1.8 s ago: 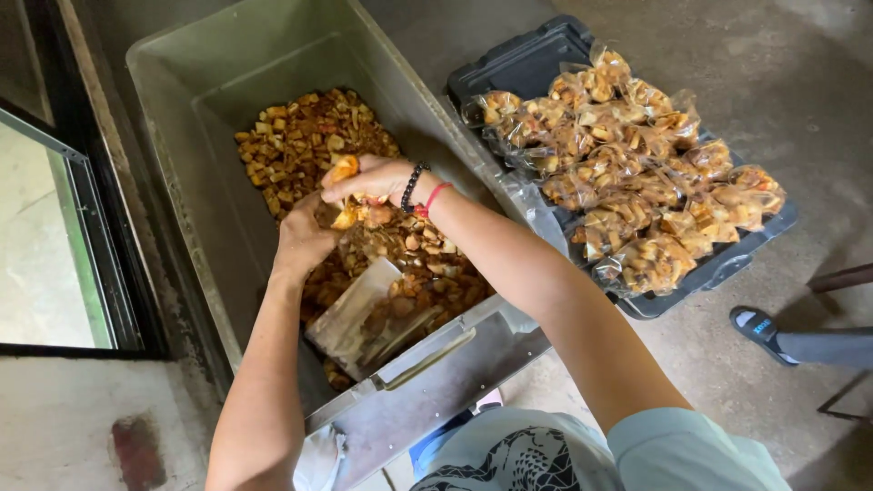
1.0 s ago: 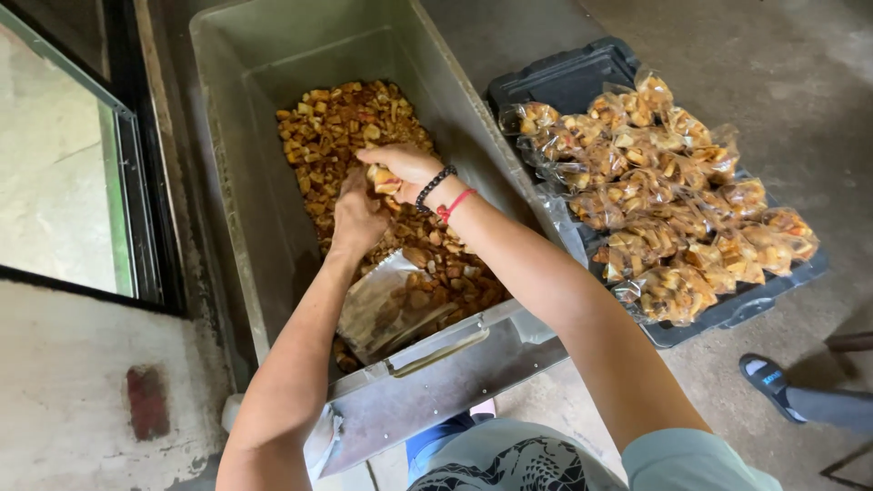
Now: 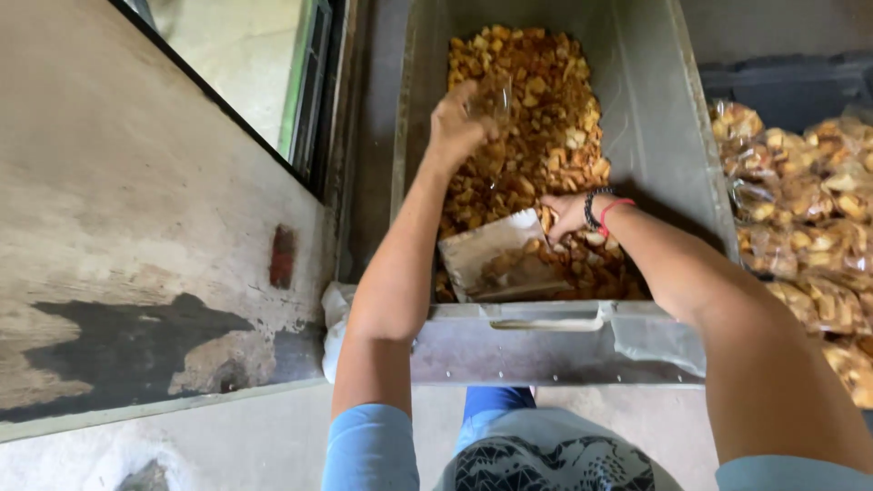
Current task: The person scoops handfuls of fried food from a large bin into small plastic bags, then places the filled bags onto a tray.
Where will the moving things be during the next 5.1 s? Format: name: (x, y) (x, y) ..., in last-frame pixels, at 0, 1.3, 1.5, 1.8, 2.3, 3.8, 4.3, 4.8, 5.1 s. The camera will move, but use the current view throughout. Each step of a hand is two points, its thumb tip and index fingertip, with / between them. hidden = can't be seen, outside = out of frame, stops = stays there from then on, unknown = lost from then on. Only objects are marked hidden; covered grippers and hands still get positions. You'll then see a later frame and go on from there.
small clear plastic bag: (491, 125) (536, 163) (520, 172) (515, 179) (546, 128) (781, 72) (756, 105) (735, 148) (735, 148)
left hand: (488, 128)/(473, 87) (519, 165)/(534, 126) (503, 151)/(529, 124) (498, 139)/(522, 104) (541, 166)/(538, 126) (521, 138)/(525, 100) (529, 152)/(533, 118) (480, 258)/(491, 237) (493, 233)/(506, 227)
right hand: (551, 244)/(546, 215) (563, 131)/(539, 111) (568, 159)/(533, 146) (534, 160)/(531, 155) (555, 98)/(554, 98) (795, 76)/(788, 82) (754, 120)/(760, 119) unknown

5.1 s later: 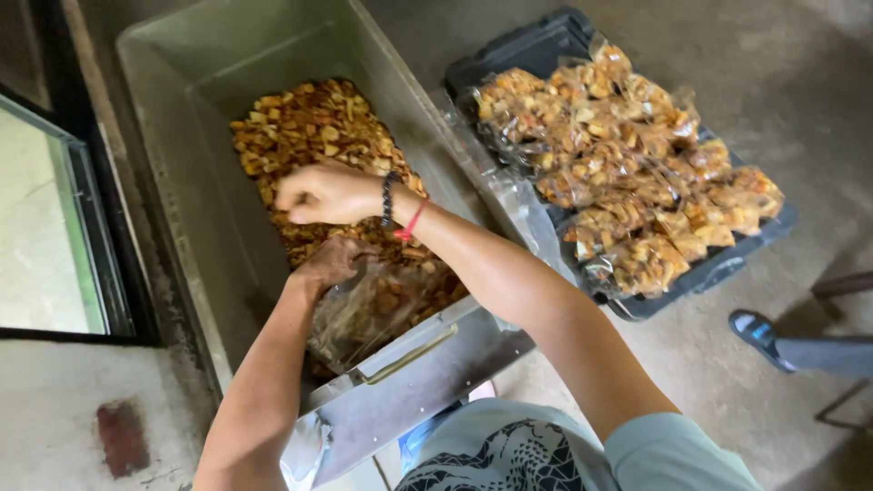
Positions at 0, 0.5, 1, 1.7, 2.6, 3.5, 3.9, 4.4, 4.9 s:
small clear plastic bag: (362, 293) (360, 303) (313, 206) (347, 215) (352, 191) (307, 100) (285, 151) (297, 167) (290, 209)
left hand: (361, 264)/(371, 251) (350, 263)/(357, 251) (274, 181)/(278, 173) (317, 209)/(320, 204) (309, 190)/(315, 186) (292, 183)/(291, 164) (279, 172)/(288, 184) (281, 200)/(281, 193) (262, 208)/(264, 191)
right hand: (292, 214)/(285, 205) (328, 215)/(324, 204) (327, 185)/(324, 162) (345, 163)/(332, 163) (350, 163)/(343, 143) (322, 110)/(320, 121) (312, 143)/(318, 117) (319, 139)/(322, 138) (368, 233)/(366, 197)

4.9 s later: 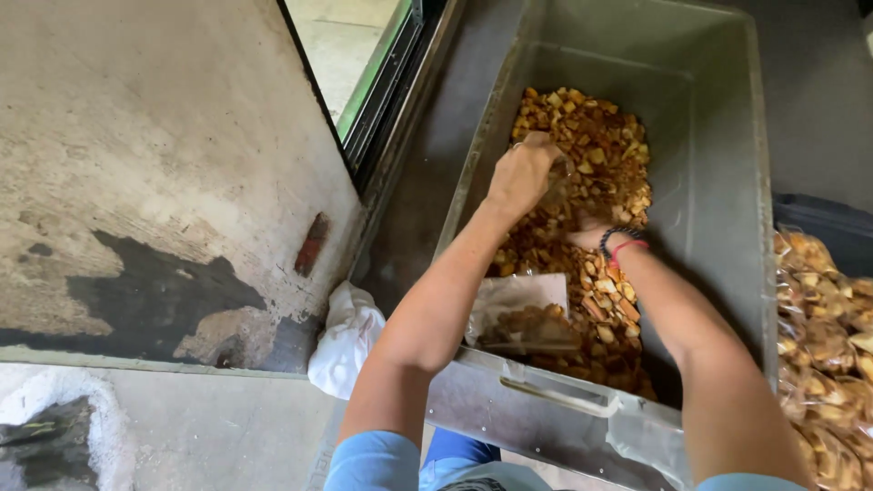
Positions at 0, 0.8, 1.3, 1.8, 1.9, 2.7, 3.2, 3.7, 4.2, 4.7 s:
small clear plastic bag: (559, 184) (539, 161) (608, 222) (577, 216) (578, 216) (571, 199) (572, 186) (590, 203) (590, 209) (571, 174)
handful of fried food: hidden (585, 212) (649, 207) (608, 200) (599, 195) hidden hidden hidden hidden hidden
handful of fried food: hidden hidden hidden hidden hidden hidden (598, 262) (615, 157) (599, 172) hidden
left hand: (540, 165)/(554, 153) (530, 156)/(539, 138) (623, 210)/(629, 179) (595, 219)/(600, 182) (593, 214)/(595, 180) (575, 192)/(565, 175) (582, 190)/(576, 172) (599, 194)/(594, 174) (593, 203)/(591, 183) (575, 165)/(574, 146)
right hand: (553, 238)/(572, 206) (575, 217)/(566, 207) (638, 176)/(633, 170) (592, 173)/(597, 162) (589, 169)/(593, 156) (592, 294)/(594, 261) (595, 284)/(588, 250) (606, 159)/(612, 137) (603, 192)/(588, 155) (573, 293)/(576, 250)

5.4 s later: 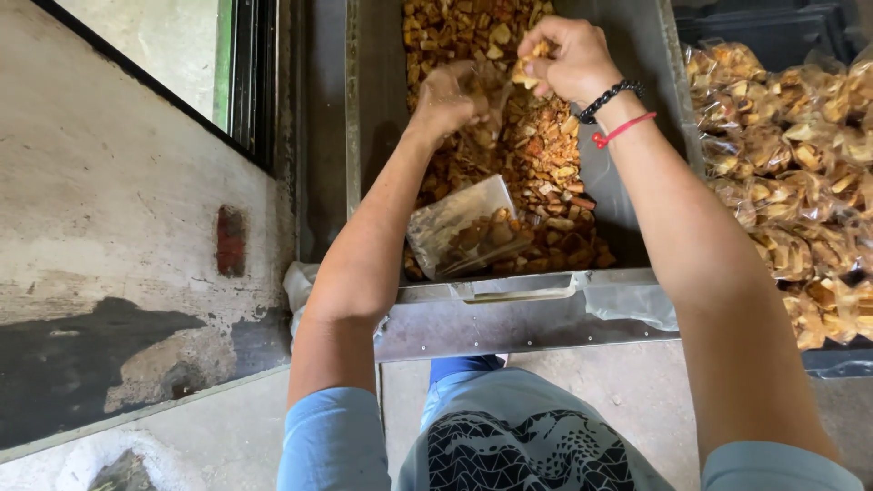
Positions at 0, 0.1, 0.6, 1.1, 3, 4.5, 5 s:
small clear plastic bag: (487, 109) (494, 110) (494, 111) (509, 59) (481, 72) (484, 49) (668, 39)
left hand: (484, 106)/(480, 68) (494, 116)/(495, 82) (490, 78)/(480, 42) (502, 112)/(487, 65) (481, 59)/(464, 54) (487, 98)/(481, 53) (483, 107)/(480, 57)
right hand: (525, 67)/(522, 56) (517, 64)/(512, 51) (511, 103)/(510, 96) (558, 36)/(547, 24) (545, 171)/(531, 164) (525, 11)/outside unknown

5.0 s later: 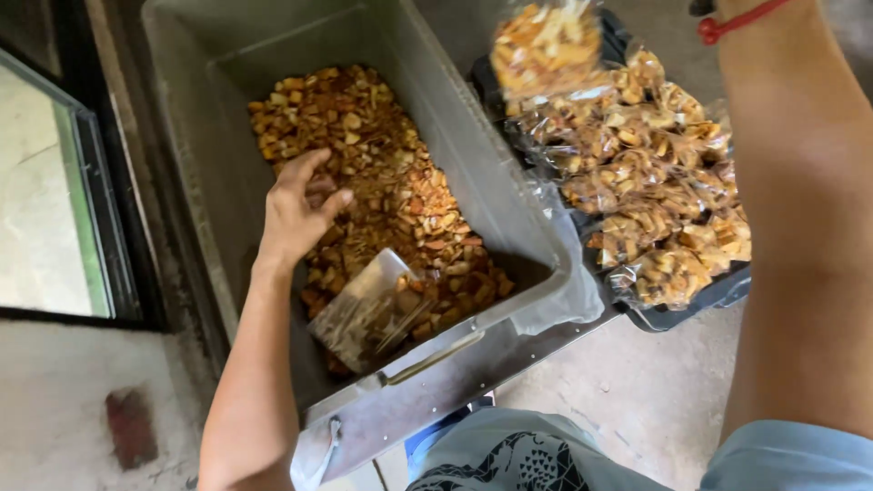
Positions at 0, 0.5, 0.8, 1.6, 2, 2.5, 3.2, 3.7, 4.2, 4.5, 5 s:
small clear plastic bag: (479, 79) (574, 35) (575, 49) hidden hidden hidden hidden hidden hidden hidden hidden
small clear plastic bag: hidden hidden hidden hidden (380, 287) (361, 201) (358, 176) (332, 154) (236, 135) (265, 129) (286, 145)
left hand: (346, 192)/(325, 153) (361, 211)/(356, 173) (372, 213)/(369, 173) (394, 277)/(383, 254) (372, 252)/(364, 239) (305, 170)/(306, 168) (329, 157)/(324, 158) (296, 154)/(304, 158) (264, 178)/(261, 161) (263, 174)/(252, 146) (278, 178)/(274, 159)

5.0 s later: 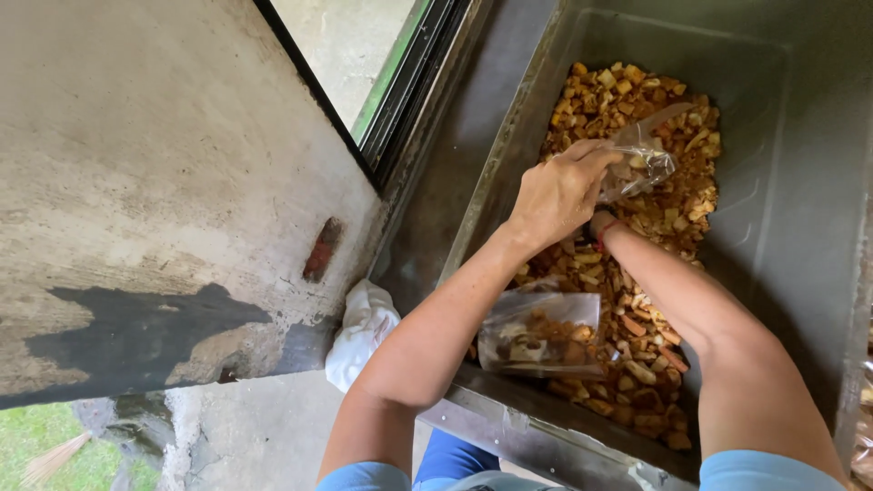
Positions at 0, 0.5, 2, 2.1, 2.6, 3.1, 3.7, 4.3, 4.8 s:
small clear plastic bag: (641, 154) (638, 153) (624, 247) (633, 248) (616, 199) (617, 187) (622, 244) (619, 259) (647, 215)
handful of fried food: hidden hidden (667, 230) (655, 215) hidden hidden hidden hidden hidden
handful of fried food: hidden hidden hidden hidden hidden (621, 261) (665, 251) hidden hidden
left hand: (598, 172)/(615, 155) (588, 183)/(607, 151) (627, 253)/(644, 222) (641, 256)/(651, 221) (609, 207)/(610, 168) (604, 198)/(596, 141) (637, 259)/(642, 200) (641, 261)/(658, 215) (633, 165)/(631, 133)
right hand: (608, 176)/(624, 159) (560, 183)/(550, 172) (673, 184)/(659, 188) (665, 183)/(654, 184) (595, 282)/(617, 243) (608, 277)/(606, 261) (658, 217)/(650, 204) (644, 229)/(647, 208) (692, 205)/(697, 201)

